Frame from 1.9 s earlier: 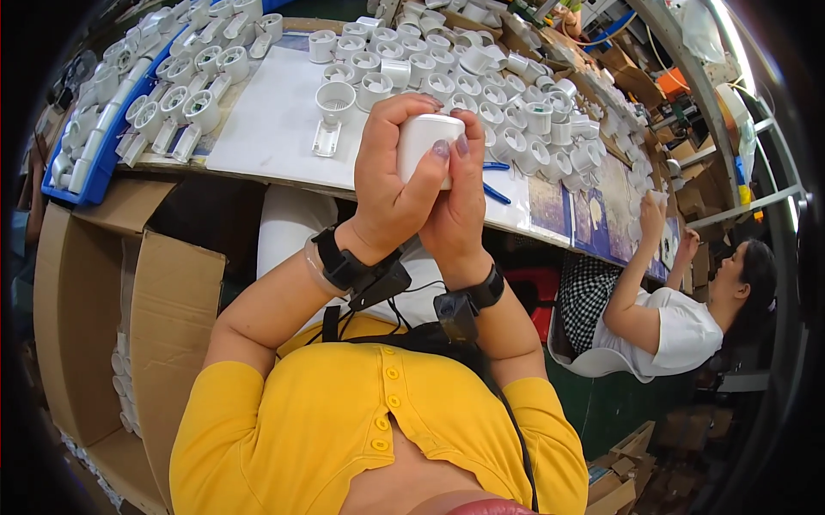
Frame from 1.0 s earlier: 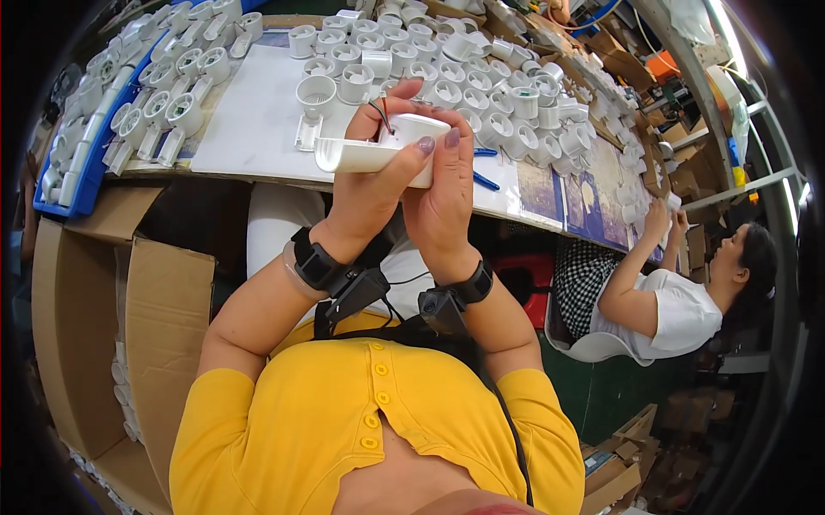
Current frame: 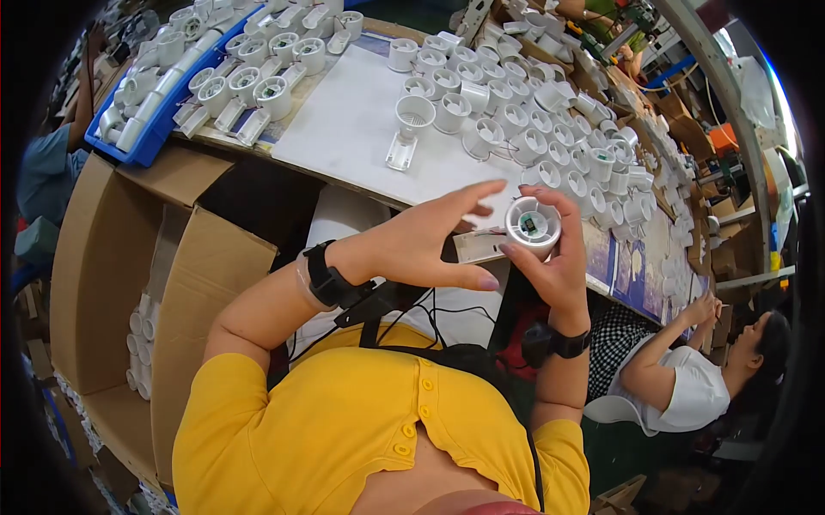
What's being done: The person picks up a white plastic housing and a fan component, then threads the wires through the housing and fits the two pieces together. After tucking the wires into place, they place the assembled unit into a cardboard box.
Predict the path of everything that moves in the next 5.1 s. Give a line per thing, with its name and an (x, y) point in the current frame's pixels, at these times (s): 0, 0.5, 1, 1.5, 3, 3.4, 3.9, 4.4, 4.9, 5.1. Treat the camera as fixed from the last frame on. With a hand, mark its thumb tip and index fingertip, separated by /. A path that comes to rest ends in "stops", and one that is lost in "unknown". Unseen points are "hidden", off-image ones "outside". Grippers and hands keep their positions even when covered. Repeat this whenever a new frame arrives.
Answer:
assembled white handheld fan body: (526, 228) (298, 37) (282, 28) (290, 28) stops
white plastic fan housing with handle: (411, 122) (411, 122) (411, 122) (411, 122) (479, 191) (477, 190) (435, 186) (418, 188) (417, 169) (454, 140)
white cylindrical fan component with wires: hidden hidden hidden hidden hidden hidden hidden (600, 148) (606, 153) (551, 196)
left hand: (487, 291)/(504, 195) (294, 68)/(279, 47) (283, 41)/(266, 29) (288, 47)/(269, 24) (461, 165)/(487, 174) (469, 179)/(481, 175) (429, 196)/(428, 165) (396, 160)/(423, 185) (409, 170)/(432, 167) (465, 171)/(469, 146)
right hand: (510, 243)/(538, 193) (525, 439)/(620, 414) (518, 400)/(551, 367) (601, 304)/(585, 335) (493, 239)/(514, 176) (459, 243)/(496, 212) (603, 175)/(605, 164) (593, 172)/(593, 143) (607, 168)/(605, 124) (568, 210)/(561, 151)

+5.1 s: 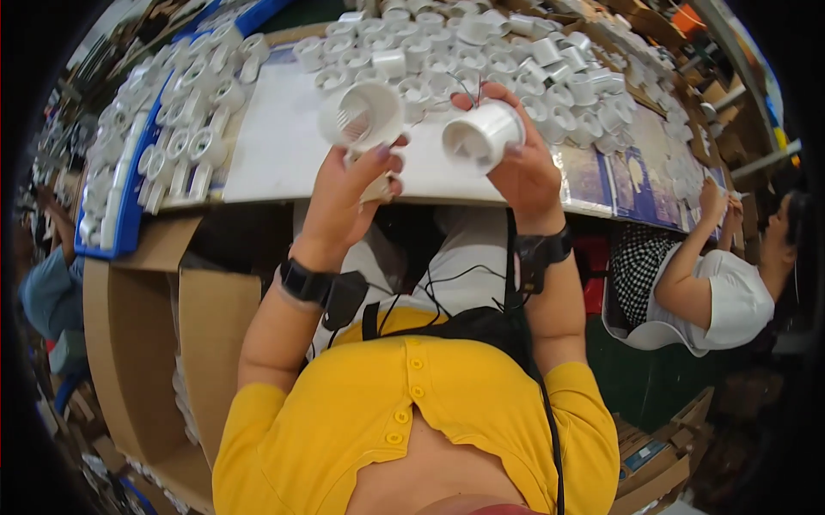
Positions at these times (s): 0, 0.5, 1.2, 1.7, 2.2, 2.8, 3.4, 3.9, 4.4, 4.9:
white plastic fan housing with handle: (363, 120) (373, 170) (375, 167) (388, 167) (374, 156) (386, 175) (387, 173) (391, 179) (389, 179) (382, 176)
white cylindrical fan component with wires: (483, 135) (438, 184) (441, 205) (435, 211) (431, 215) (426, 220) (420, 218) (423, 217) (420, 221) (415, 216)
left hand: (374, 148)/(380, 119) (418, 180)/(396, 138) (386, 194)/(365, 137) (363, 183)/(356, 127) (360, 172)/(357, 135) (364, 185)/(363, 141) (360, 188)/(362, 138) (370, 201)/(359, 128) (373, 201)/(358, 130) (372, 197)/(347, 124)
right hand: (504, 143)/(480, 81) (425, 171)/(419, 138) (420, 192)/(411, 183) (420, 198)/(411, 186) (413, 192)/(410, 181) (410, 205)/(400, 183) (410, 198)/(393, 188) (406, 197)/(390, 189) (403, 198)/(394, 183) (404, 190)/(403, 181)

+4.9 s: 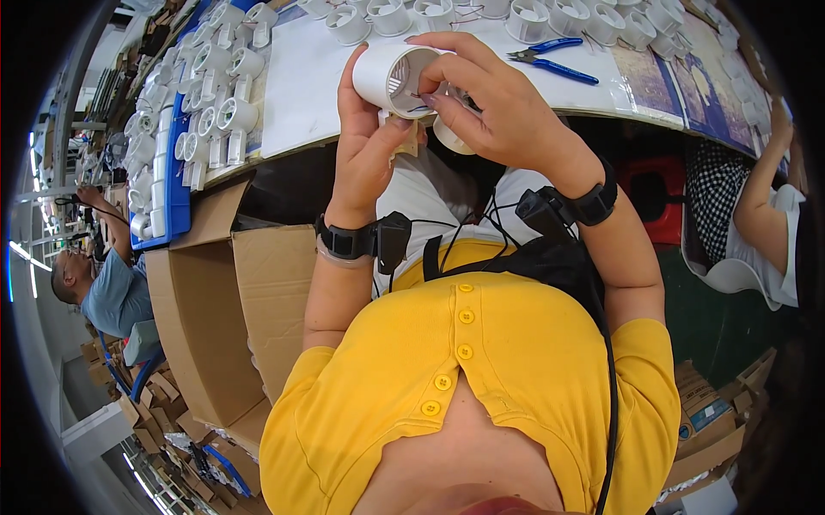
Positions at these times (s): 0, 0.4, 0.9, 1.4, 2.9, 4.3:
white cylindrical fan component with wires: (456, 127) (446, 125) (455, 138) (449, 122) (452, 128) (426, 73)
left hand: (404, 114)/(362, 48) (407, 114)/(361, 48) (411, 117)/(384, 53) (399, 110)/(360, 46) (407, 110)/(395, 60) (415, 97)/(428, 71)
right hand: (439, 100)/(434, 91) (436, 99)/(432, 91) (432, 102)/(422, 97) (432, 111)/(421, 100) (443, 105)/(431, 94) (443, 91)/(400, 61)

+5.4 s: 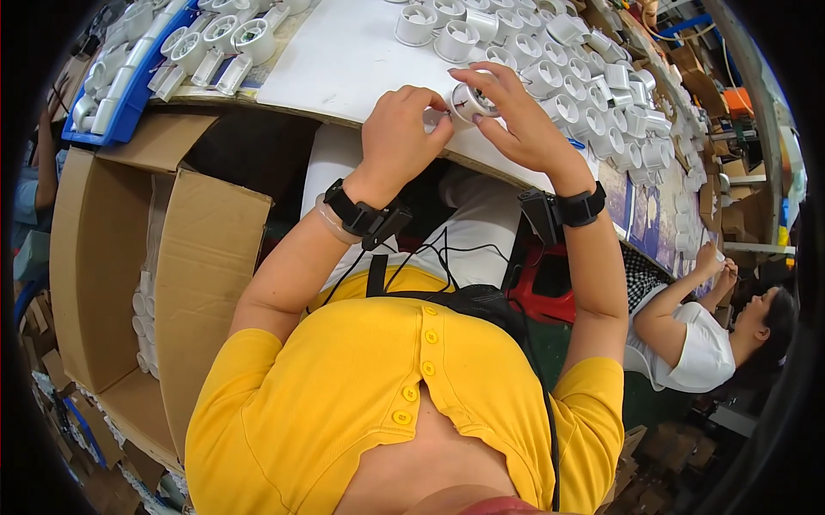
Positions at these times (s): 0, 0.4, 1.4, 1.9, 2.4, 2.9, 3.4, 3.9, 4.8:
white plastic fan housing with handle: (462, 106) (465, 110) (468, 153) (470, 157) (471, 162) (453, 137) (442, 125) (459, 156) (454, 172)
white cylindrical fan component with wires: (474, 99) (475, 103) (501, 129) (487, 118) (473, 107) (460, 97) (457, 98) hidden hidden
left hand: (445, 119)/(440, 109) (445, 124)/(444, 118) (438, 79)/(461, 83) (468, 97)/(488, 109) (460, 100)/(481, 110) (446, 89)/(457, 73) (464, 112)/(451, 74) (470, 188)/(460, 98) (459, 198)/(476, 142)
right hand: (485, 114)/(458, 73) (482, 112)/(456, 76) (493, 174)/(468, 106) (501, 126)/(469, 98) (494, 125)/(467, 106) (497, 162)/(492, 142) (474, 161)/(485, 139) (489, 147)/(497, 128) (491, 134)/(497, 121)

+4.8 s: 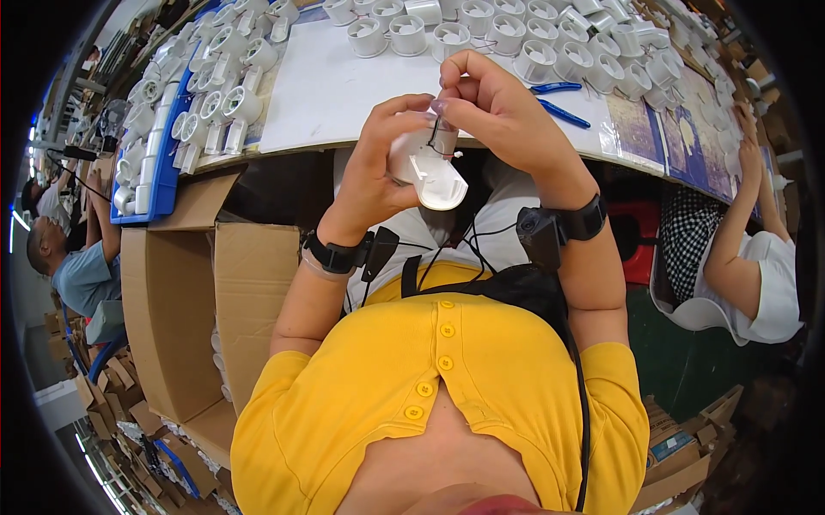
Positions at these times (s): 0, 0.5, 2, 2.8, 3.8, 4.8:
white plastic fan housing with handle: (425, 157) (422, 157) (418, 141) (430, 158) (421, 144) (433, 154)
left hand: (445, 180)/(429, 122) (442, 174)/(430, 122) (446, 172)/(414, 94) (452, 170)/(421, 101) (449, 163)/(404, 88) (467, 175)/(408, 76)
right hand: (441, 108)/(442, 94) (442, 140)/(460, 145) (421, 113)/(415, 101) (424, 103)/(413, 95) (444, 87)/(425, 88) (420, 108)/(404, 111)

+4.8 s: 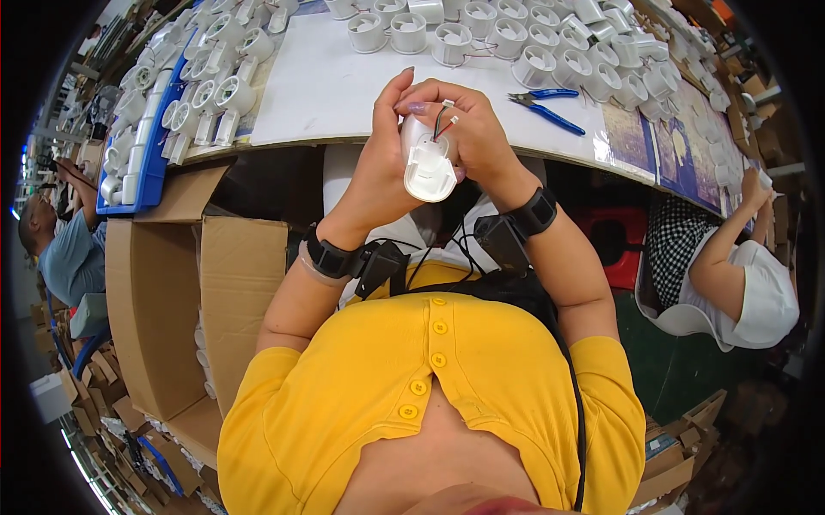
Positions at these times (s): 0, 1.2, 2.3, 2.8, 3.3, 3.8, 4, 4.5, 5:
white plastic fan housing with handle: (428, 154) (414, 136) (390, 131) (413, 136) (440, 113) (428, 97) (438, 103) (436, 70) (462, 74)
left hand: (461, 177)/(407, 74) (442, 150)/(406, 92) (429, 134)/(390, 82) (457, 133)/(418, 82) (475, 116)/(424, 50) (373, 67)/(392, 33) (381, 76)/(391, 45) (447, 102)/(397, 38) (440, 93)/(407, 34)
right hand: (417, 108)/(401, 110) (424, 86)/(405, 87) (433, 98)/(409, 84) (459, 109)/(447, 90) (482, 69)/(461, 54) (469, 49)/(444, 33) (466, 54)/(443, 39) (537, 33)/(498, 16) (552, 37)/(479, 22)

